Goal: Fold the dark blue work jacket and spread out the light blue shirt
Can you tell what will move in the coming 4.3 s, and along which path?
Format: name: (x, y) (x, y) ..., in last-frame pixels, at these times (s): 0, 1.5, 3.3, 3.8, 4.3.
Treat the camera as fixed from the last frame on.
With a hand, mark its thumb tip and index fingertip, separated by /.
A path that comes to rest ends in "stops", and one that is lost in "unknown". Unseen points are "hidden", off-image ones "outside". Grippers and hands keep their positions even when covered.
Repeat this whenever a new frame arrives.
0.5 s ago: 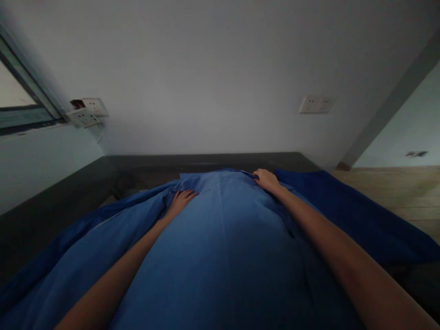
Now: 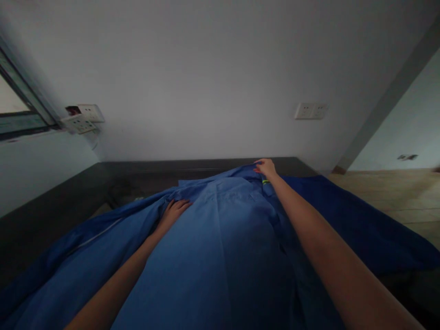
light blue shirt with yellow stripe: (223, 240) (225, 286) (218, 281) (246, 290) outside
left hand: (185, 212)/(191, 204) (205, 251)/(211, 234) unknown
right hand: (256, 167)/(253, 164) (319, 294)/(304, 285) outside/(350, 295) outside/(349, 296) outside

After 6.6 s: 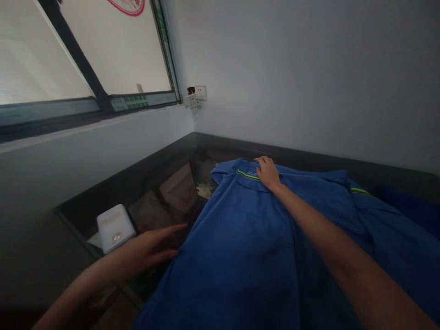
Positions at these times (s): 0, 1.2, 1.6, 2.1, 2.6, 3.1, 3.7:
light blue shirt with yellow stripe: (292, 240) (279, 232) (281, 237) (298, 253) (298, 266) (297, 269) (303, 269)
left hand: (176, 253)/(188, 229) (216, 134)/(214, 134) (219, 168)/(221, 159) (207, 315)/(237, 274) (195, 315)/(229, 303) (178, 329)/outside (278, 265)/(298, 259)
right hand: (258, 167)/(254, 160) (287, 164)/(284, 162) (290, 174)/(291, 168) (308, 317)/(284, 296) outside outside outside

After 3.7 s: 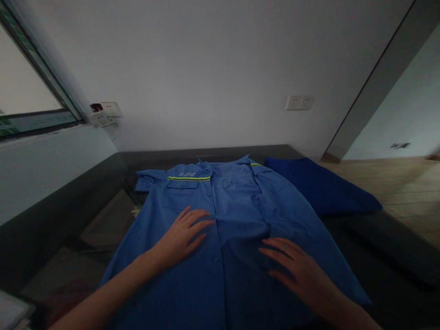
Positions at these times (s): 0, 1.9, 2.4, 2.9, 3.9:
light blue shirt with yellow stripe: (219, 227) (222, 217) (217, 218) (215, 221) (215, 222)
left hand: (202, 234)/(214, 223) (258, 166)/(255, 156) (222, 168)/(228, 160) (215, 182)/(220, 175) (225, 187)/(225, 181)

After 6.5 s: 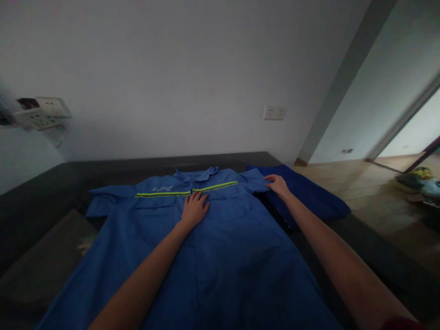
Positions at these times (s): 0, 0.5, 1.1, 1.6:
light blue shirt with yellow stripe: (197, 244) (197, 242) (195, 243) (196, 253)
left hand: (208, 202)/(208, 195) (199, 194)/(200, 184) (185, 218)/(189, 209) (192, 236)/(194, 220)
right hand: (267, 185)/(265, 179) (271, 186)/(264, 181) (238, 196)/(232, 192) (207, 245)/(198, 232)

